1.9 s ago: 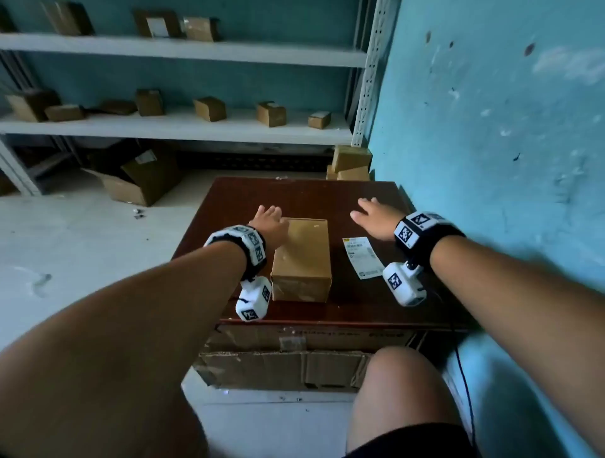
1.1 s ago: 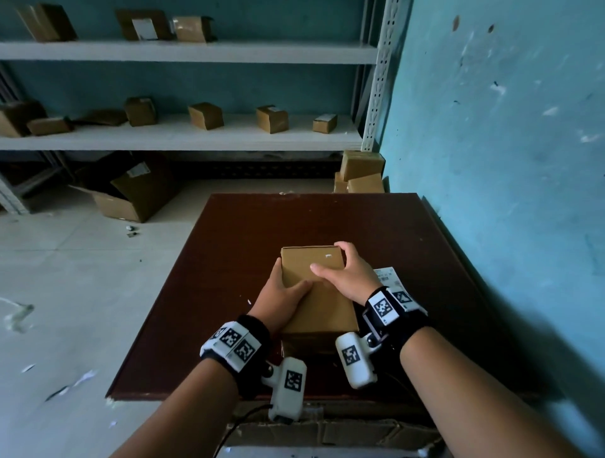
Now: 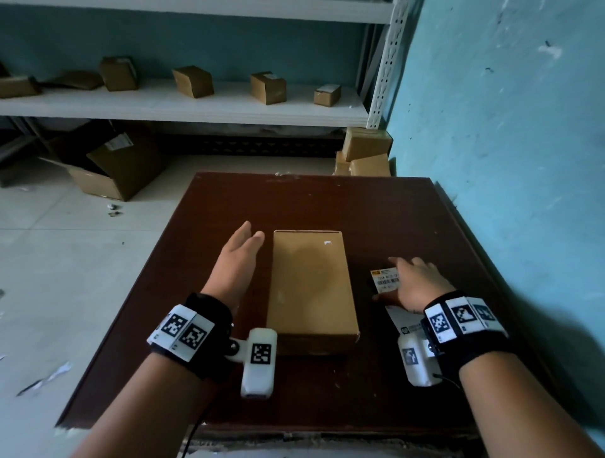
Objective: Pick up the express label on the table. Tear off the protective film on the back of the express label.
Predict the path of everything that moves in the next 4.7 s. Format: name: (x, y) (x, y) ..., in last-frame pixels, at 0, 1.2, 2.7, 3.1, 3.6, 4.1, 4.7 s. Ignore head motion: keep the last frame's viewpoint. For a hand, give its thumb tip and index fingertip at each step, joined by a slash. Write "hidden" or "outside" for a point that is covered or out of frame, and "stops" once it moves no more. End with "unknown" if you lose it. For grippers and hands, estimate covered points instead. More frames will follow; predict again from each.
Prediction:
white printed express label: (393, 295) (364, 213) (324, 224) (311, 244) (325, 211) (311, 257) (313, 279)
left hand: (261, 232)/(250, 220) (283, 218)/(289, 212) (260, 235)/(279, 219) (279, 231)/(281, 219) (311, 248)/(312, 241) (278, 224)/(283, 223) (290, 229)/(297, 247)
right hand: (378, 294)/(391, 256) (398, 199)/(395, 199) (350, 218)/(343, 215) (341, 227)/(338, 214) (321, 220)/(311, 216) (321, 247)/(312, 247) (329, 236)/(323, 237)

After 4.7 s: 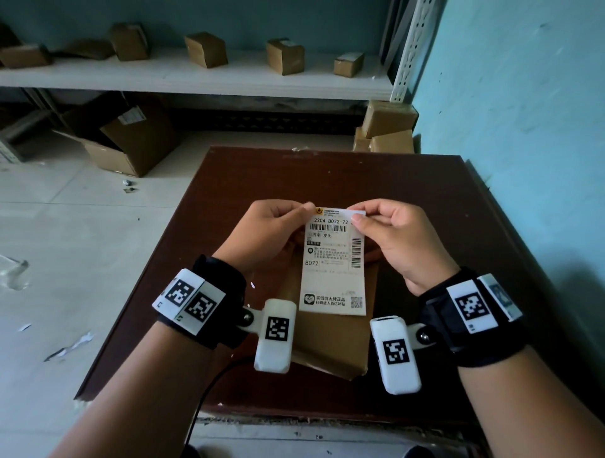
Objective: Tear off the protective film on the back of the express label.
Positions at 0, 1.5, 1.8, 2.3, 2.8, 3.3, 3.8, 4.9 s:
left hand: (313, 206)/(319, 226) (317, 213)/(322, 222) (315, 207)/(321, 221) (313, 203)/(319, 222) (316, 211)/(319, 221) (314, 210)/(317, 220) (314, 210)/(318, 221) (316, 218)/(316, 219)

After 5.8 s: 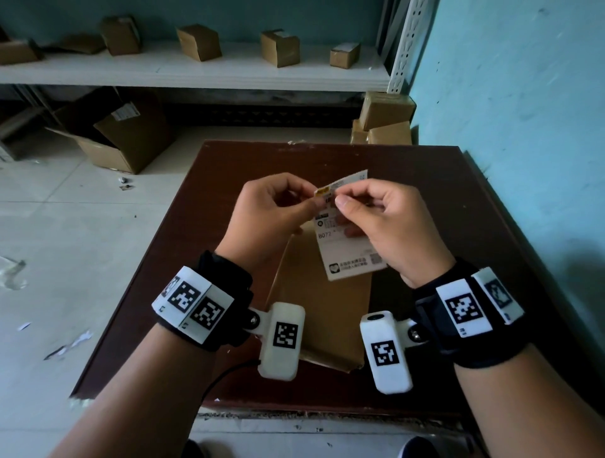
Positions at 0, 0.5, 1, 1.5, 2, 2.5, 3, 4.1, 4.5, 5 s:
white printed express label: (344, 229) (329, 203) (328, 203) (327, 207) (325, 204) (316, 216) (311, 212) (314, 213) (339, 195) (347, 191)
left hand: (318, 199)/(314, 199) (332, 219)/(331, 213) (323, 213)/(328, 216) (322, 212)/(328, 215) (313, 200)/(308, 178) (302, 193)/(301, 191) (299, 191)/(300, 187) (299, 192)/(291, 173) (322, 212)/(331, 216) (323, 221)/(336, 219)
right hand: (341, 198)/(336, 195) (337, 209)/(333, 201) (336, 212)/(331, 207) (336, 210)/(328, 205) (344, 208)/(337, 206) (344, 214)/(340, 215) (342, 218)/(333, 217) (340, 221)/(334, 223) (336, 216)/(331, 216) (332, 223)/(333, 216)

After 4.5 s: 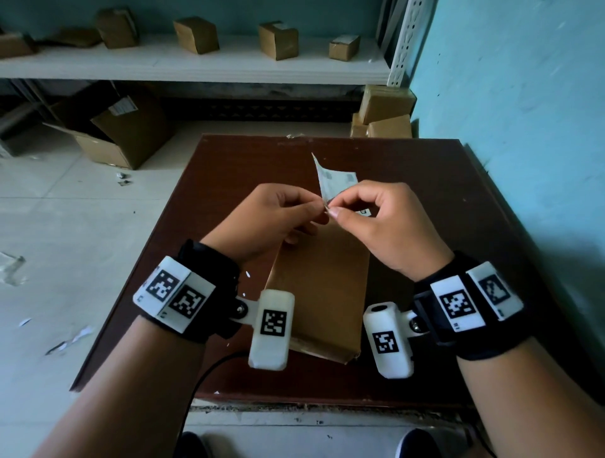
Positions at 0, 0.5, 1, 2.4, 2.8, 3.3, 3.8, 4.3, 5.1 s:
white printed express label: (338, 187) (346, 183) (341, 184) (336, 186) (334, 182) (341, 192) (349, 205) (334, 191) (328, 212)
left hand: (320, 205)/(330, 209) (322, 214)/(335, 211) (319, 205)/(332, 213) (316, 209)/(334, 218) (322, 212)/(338, 210) (304, 202)/(315, 202) (292, 208)/(310, 193) (276, 193)/(294, 183) (291, 199)/(292, 189)
right hand: (335, 208)/(330, 209) (331, 215)/(332, 209) (328, 216)/(330, 211) (331, 219)/(331, 216) (333, 215)/(335, 213) (366, 194)/(371, 173) (379, 193)/(377, 183) (379, 196)/(377, 193) (378, 186)/(365, 193)

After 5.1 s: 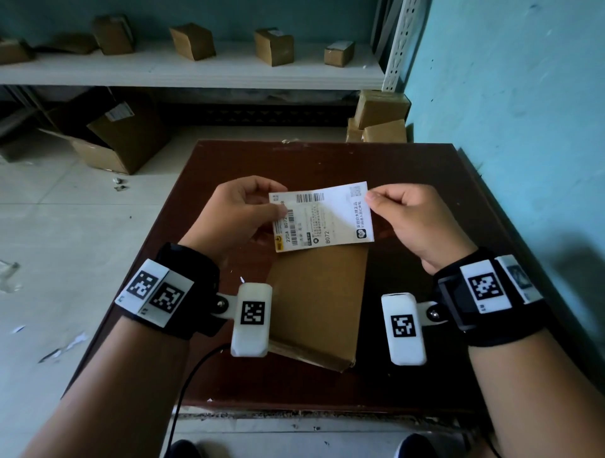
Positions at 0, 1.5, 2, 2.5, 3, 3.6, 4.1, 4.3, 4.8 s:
white printed express label: (321, 217) (327, 266) (326, 267) (327, 266) (317, 236) (317, 217) (313, 216) (305, 210) (246, 180)
left hand: (284, 205)/(285, 195) (319, 214)/(319, 216) (318, 213)/(320, 215) (319, 212)/(320, 215) (312, 199)/(312, 194) (327, 227)/(332, 219) (314, 226)/(324, 214) (295, 206)/(304, 200) (241, 164)/(240, 156)
right hand: (370, 191)/(358, 198) (341, 201)/(334, 216) (339, 206)/(333, 213) (344, 205)/(336, 213) (359, 195)/(352, 199) (338, 213)/(337, 198) (329, 215)/(331, 194) (328, 224)/(337, 195) (328, 262)/(315, 230)

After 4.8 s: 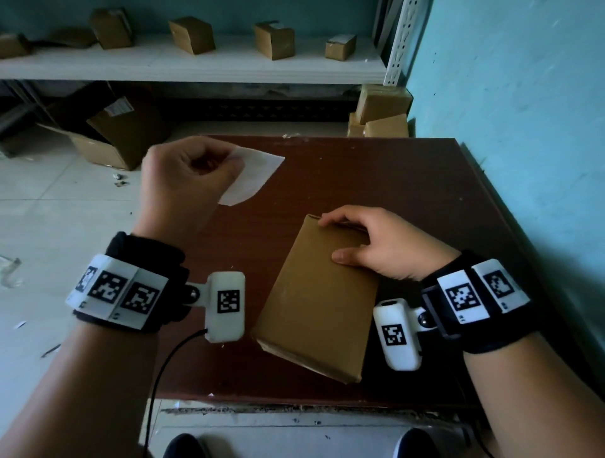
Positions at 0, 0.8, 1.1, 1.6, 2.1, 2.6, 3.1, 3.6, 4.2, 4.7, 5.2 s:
white printed express label: (246, 174) (307, 211) (299, 189) (311, 206) (308, 213) (324, 206) (325, 200) (323, 189) (323, 194) (320, 186) (311, 197)
left hand: (241, 157)/(240, 149) (311, 230)/(316, 218) (317, 228)/(316, 207) (312, 220)/(317, 212) (315, 225)/(322, 210) (318, 224)/(318, 211) (323, 222)/(316, 213) (325, 213)/(317, 211) (311, 201)/(316, 209) (315, 200)/(316, 208) (310, 203)/(311, 213)
right hand: (329, 257)/(316, 225) (323, 215)/(318, 224) (331, 205)/(324, 210) (325, 214)/(316, 219) (328, 212)/(317, 218) (326, 213)/(320, 220) (323, 210)/(320, 219) (327, 206)/(320, 216) (324, 207)/(317, 215) (318, 204)/(315, 209) (320, 206)/(321, 182)

